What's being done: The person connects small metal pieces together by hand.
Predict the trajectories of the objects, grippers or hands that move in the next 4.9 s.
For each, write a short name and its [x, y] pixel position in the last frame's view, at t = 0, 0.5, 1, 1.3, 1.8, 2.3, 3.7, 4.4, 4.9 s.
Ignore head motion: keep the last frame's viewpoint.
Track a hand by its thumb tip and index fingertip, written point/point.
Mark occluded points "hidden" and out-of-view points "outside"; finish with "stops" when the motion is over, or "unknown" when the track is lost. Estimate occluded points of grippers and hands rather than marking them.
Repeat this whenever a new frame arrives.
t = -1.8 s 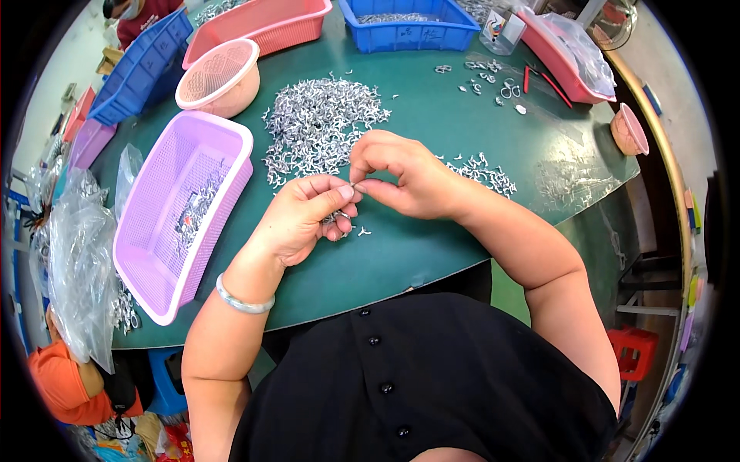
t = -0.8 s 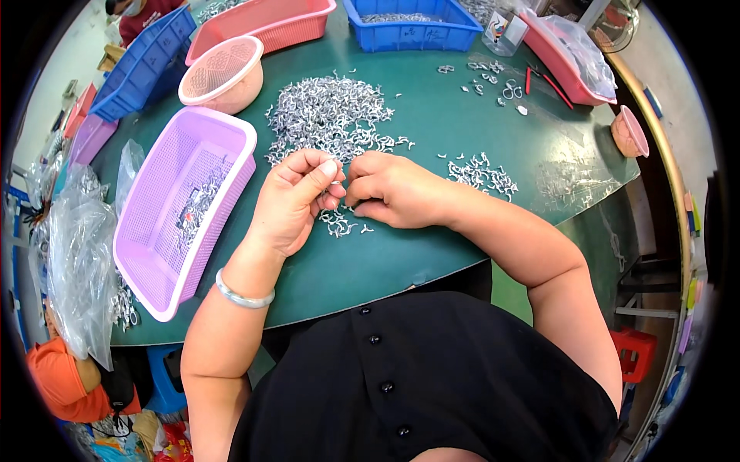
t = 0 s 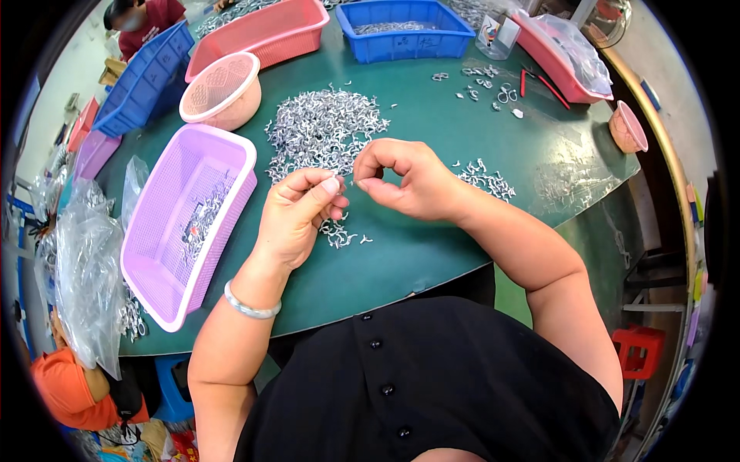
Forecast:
bunch of small metal pieces: [324, 211] [327, 213] [338, 216] [336, 212] [309, 194] hidden hidden hidden hidden
left hand: [332, 181]/[338, 178] [323, 189]/[320, 194] [342, 186]/[347, 192] [334, 182]/[343, 189] [304, 166]/[315, 171] [166, 187]/[174, 183] [320, 189]/[324, 183] [321, 199]/[325, 194] [329, 195]/[332, 201]
right hand: [363, 187]/[367, 179] [365, 190]/[369, 183] [364, 191]/[368, 186] [366, 180]/[368, 171] [364, 181]/[362, 176] [352, 214]/[348, 210] [379, 195]/[375, 188] [345, 199]/[345, 193] [346, 201]/[345, 193]

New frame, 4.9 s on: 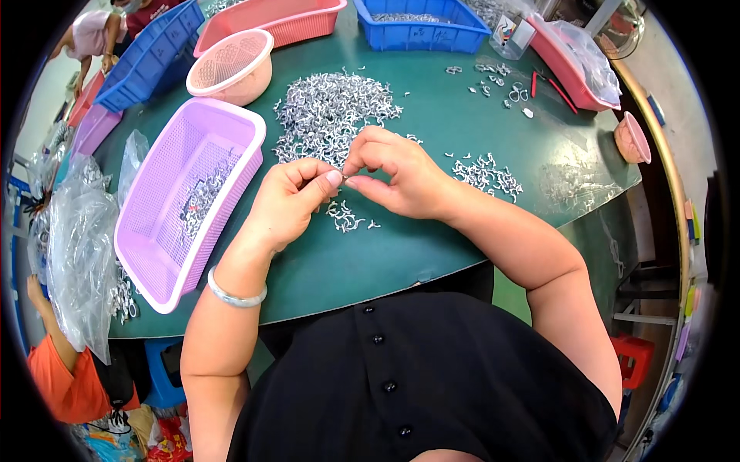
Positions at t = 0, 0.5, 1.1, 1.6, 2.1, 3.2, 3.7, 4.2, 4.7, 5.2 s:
bunch of small metal pieces: hidden hidden hidden hidden [315, 189] hidden hidden hidden hidden [331, 204]
small curved metal piece: [345, 178] [327, 168] hidden hidden hidden hidden hidden hidden hidden hidden
small curved metal piece: hidden hidden [354, 194] [349, 187] [325, 170] hidden hidden hidden hidden hidden
small curved metal piece: hidden hidden hidden hidden hidden [352, 185] [348, 178] [348, 177] [331, 179] hidden
left hand: [338, 177]/[341, 183] [318, 163]/[323, 167] [331, 189]/[341, 185] [337, 182]/[345, 191] [314, 164]/[320, 168] [333, 174]/[336, 173] [338, 178]/[345, 170] [333, 172]/[341, 174] [321, 175]/[321, 171] [337, 172]/[345, 184]
right hand: [356, 184]/[356, 176] [367, 220]/[369, 215] [368, 194]/[366, 189] [366, 188]/[366, 185] [357, 211]/[355, 208] [365, 187]/[355, 181] [358, 185]/[358, 182] [362, 180]/[359, 173] [359, 176]/[357, 164] [361, 179]/[354, 159]

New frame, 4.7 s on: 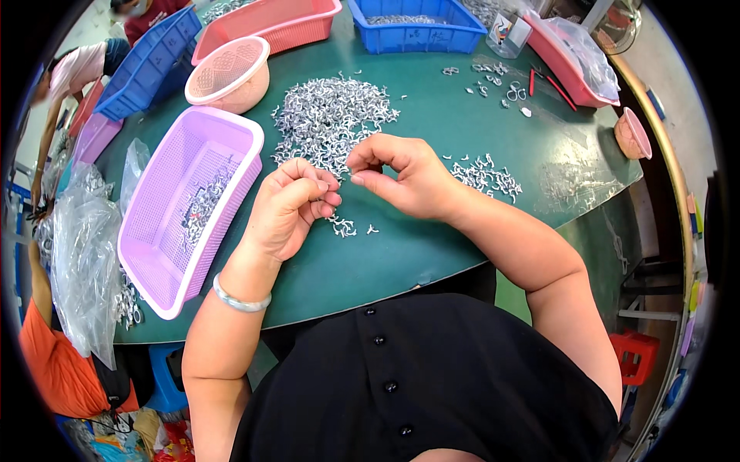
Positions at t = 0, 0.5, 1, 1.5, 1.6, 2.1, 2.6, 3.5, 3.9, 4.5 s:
bunch of small metal pieces: hidden [330, 209] [325, 207] [326, 203] [326, 203] [313, 190] [323, 213] [324, 206] [323, 205] hidden
small curved metal piece: hidden [350, 181] [347, 178] [348, 177] [347, 178] [320, 178] hidden hidden hidden hidden
small curved metal piece: [371, 230] [371, 230] [371, 230] [371, 230] [371, 230] [371, 230] [371, 230] [372, 230] [367, 218] [358, 196]
left hand: [320, 181]/[319, 177] [336, 178]/[344, 189] [335, 176]/[340, 182] [333, 175]/[341, 179] [333, 175]/[342, 181] [314, 171]/[316, 165] [338, 179]/[343, 196] [327, 175]/[336, 187] [323, 173]/[333, 187] [327, 184]/[318, 186]
right hand: [358, 181]/[355, 170] [359, 184]/[351, 165] [360, 184]/[351, 170] [360, 182]/[354, 176] [359, 183]/[355, 178] [358, 225]/[356, 220] [363, 193]/[359, 187] [382, 232]/[372, 224] [376, 227]/[372, 219] [364, 193]/[362, 195]

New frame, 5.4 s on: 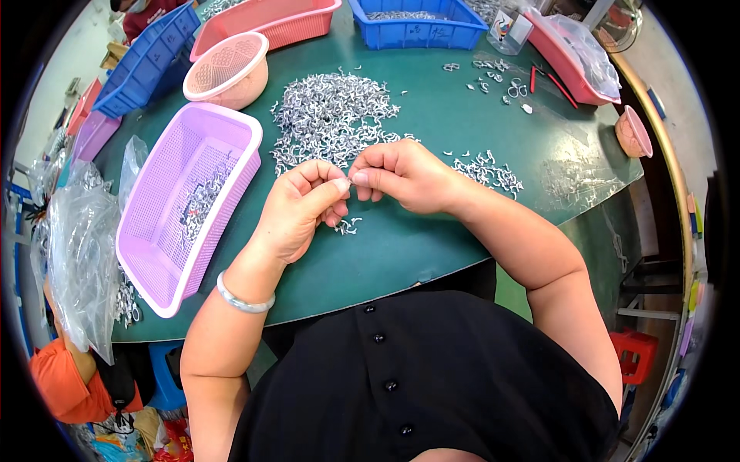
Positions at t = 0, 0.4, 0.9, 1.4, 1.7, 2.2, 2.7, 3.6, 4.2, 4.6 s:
bunch of small metal pieces: hidden [318, 188] [316, 192] [318, 198] [325, 207] [322, 201] [319, 192] [328, 211] [327, 210] [311, 187]
small curved metal piece: hidden hidden [354, 219] [347, 196] [346, 191] [339, 177] hidden hidden hidden hidden
small curved metal piece: hidden hidden hidden hidden hidden hidden hidden [351, 185] [351, 183] [317, 171]
left hand: [344, 181]/[343, 183] [319, 164]/[319, 170] [319, 176]/[327, 165] [325, 175]/[332, 173] [337, 179]/[342, 187] [332, 173]/[337, 183] [321, 166]/[329, 172] [340, 187]/[347, 196] [341, 183]/[344, 185] [306, 166]/[310, 168]
right hand: [355, 177]/[355, 187] [366, 222]/[359, 212] [362, 214]/[362, 210] [355, 195]/[357, 193] [354, 189]/[356, 188] [358, 184]/[358, 186] [358, 223]/[356, 219] [364, 187]/[362, 180] [365, 186]/[363, 181] [357, 220]/[353, 215]

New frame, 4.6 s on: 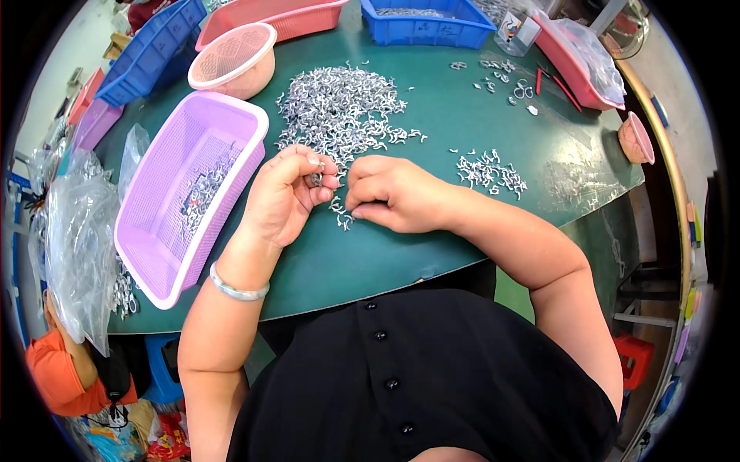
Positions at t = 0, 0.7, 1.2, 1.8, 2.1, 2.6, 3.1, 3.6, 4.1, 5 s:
bunch of small metal pieces: [316, 179] [321, 195] [326, 199] [328, 202] [329, 200] [322, 179] [316, 175] [320, 196] [327, 205] [318, 187]
small curved metal piece: hidden [352, 190] [351, 180] [352, 173] [353, 174] [331, 164] hidden hidden hidden hidden
left hand: [312, 159]/[315, 160] [332, 167]/[336, 177] [337, 169]/[346, 186] [341, 175]/[347, 183] [341, 176]/[347, 179] [321, 157]/[329, 160] [311, 153]/[322, 154] [331, 165]/[339, 180] [340, 172]/[346, 192] [325, 163]/[327, 168]
right hand: [361, 215]/[357, 209] [360, 183]/[362, 185] [363, 182]/[366, 176] [367, 174]/[361, 168] [367, 177]/[360, 170] [363, 192]/[359, 186] [353, 213]/[353, 209] [364, 188]/[362, 183] [363, 183]/[361, 177] [366, 188]/[364, 184]

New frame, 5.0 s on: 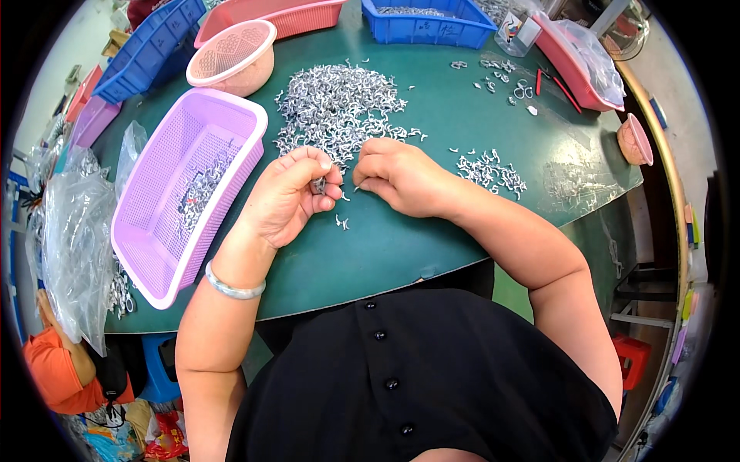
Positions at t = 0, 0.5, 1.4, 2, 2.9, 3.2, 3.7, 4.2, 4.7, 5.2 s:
bunch of small metal pieces: [318, 185] [324, 203] [312, 171] [307, 179] [323, 206] [322, 207] [323, 199] [320, 192] [320, 187] [312, 180]
small curved metal piece: [356, 189] [353, 176] [317, 163] hidden hidden hidden hidden hidden hidden hidden
small curved metal piece: hidden hidden hidden [348, 206] [351, 178] [348, 173] [346, 176] [341, 169] [335, 163] hidden
left hand: [325, 161]/[327, 166] [344, 174]/[346, 179] [303, 156]/[308, 161] [312, 155]/[317, 152] [346, 173]/[346, 187] [342, 173]/[346, 183] [341, 172]/[343, 173] [330, 164]/[335, 163] [325, 160]/[332, 163] [316, 155]/[327, 153]
right hand: [365, 187]/[364, 183] [362, 174]/[362, 175] [353, 201]/[352, 194] [358, 200]/[353, 195] [359, 176]/[359, 173] [365, 162]/[363, 162] [364, 170]/[362, 167] [360, 216]/[352, 205] [355, 220]/[351, 214] [354, 216]/[354, 212]

